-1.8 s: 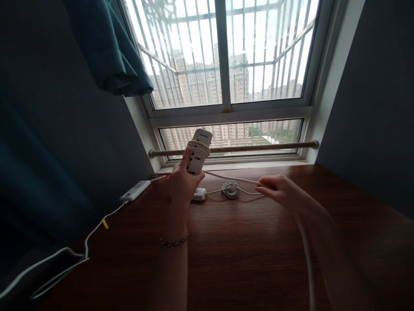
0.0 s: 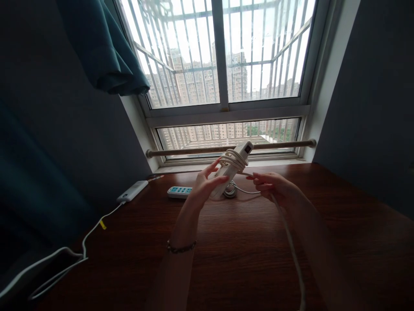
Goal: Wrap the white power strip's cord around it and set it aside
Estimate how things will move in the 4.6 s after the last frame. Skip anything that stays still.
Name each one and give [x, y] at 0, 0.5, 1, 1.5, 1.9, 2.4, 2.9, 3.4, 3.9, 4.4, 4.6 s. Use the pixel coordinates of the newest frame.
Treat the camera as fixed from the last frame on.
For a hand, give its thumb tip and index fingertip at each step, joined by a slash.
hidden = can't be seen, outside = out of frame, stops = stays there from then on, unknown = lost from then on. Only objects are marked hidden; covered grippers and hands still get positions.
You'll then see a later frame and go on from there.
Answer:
white power strip with cord: [232, 169] [234, 165] [204, 155] [227, 194] [249, 179] [224, 164] [237, 186] [246, 169] [241, 169] [246, 164] [246, 163]
left hand: [227, 176]/[221, 158] [234, 177]/[224, 158] [211, 169]/[195, 150] [220, 210]/[228, 186] [231, 194]/[234, 169] [221, 169]/[216, 158] [241, 197]/[240, 178] [246, 189]/[235, 159] [242, 187]/[229, 166] [238, 178]/[232, 160] [238, 179]/[227, 155]
right hand: [254, 175]/[250, 180] [253, 176]/[250, 177] [246, 196]/[247, 190] [260, 182]/[253, 178] unknown

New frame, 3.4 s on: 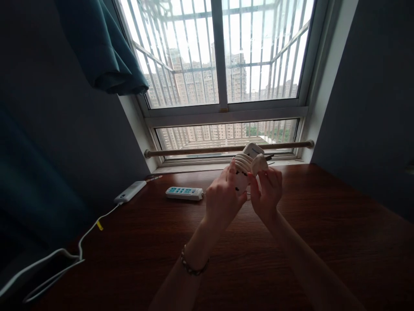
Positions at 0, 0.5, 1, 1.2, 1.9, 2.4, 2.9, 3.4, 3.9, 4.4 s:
white power strip with cord: [244, 170] [239, 170] [244, 165] [244, 164] [251, 163] [243, 163] [243, 164] [236, 168] [239, 173] [307, 205]
left hand: [245, 190]/[234, 160] [240, 188]/[227, 167] [236, 179]/[230, 161] [237, 180]/[226, 156] [239, 181]/[232, 158] [243, 182]/[226, 156] [244, 183]/[224, 158] [235, 175]/[241, 175] [246, 182]/[247, 175] [309, 252]/[294, 227]
right hand: [251, 177]/[250, 175] [254, 176]/[249, 182] [238, 185]/[244, 189] [238, 189]/[243, 191] [243, 181]/[251, 184] [242, 178]/[262, 171] [240, 182]/[258, 168] [242, 180]/[257, 166] [244, 196]/[246, 178] [327, 230]/[321, 214]

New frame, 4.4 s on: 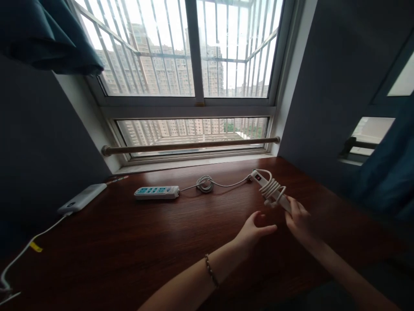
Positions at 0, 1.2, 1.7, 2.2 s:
white power strip with cord: [274, 192] [336, 201] stops
left hand: [274, 229]/[264, 211] [280, 244]/[276, 230] [281, 248]/[277, 232] [252, 238]/[250, 224]
right hand: [287, 210]/[283, 197] [351, 212]/[350, 204] [347, 214]/[349, 206] [307, 206]/[311, 192]

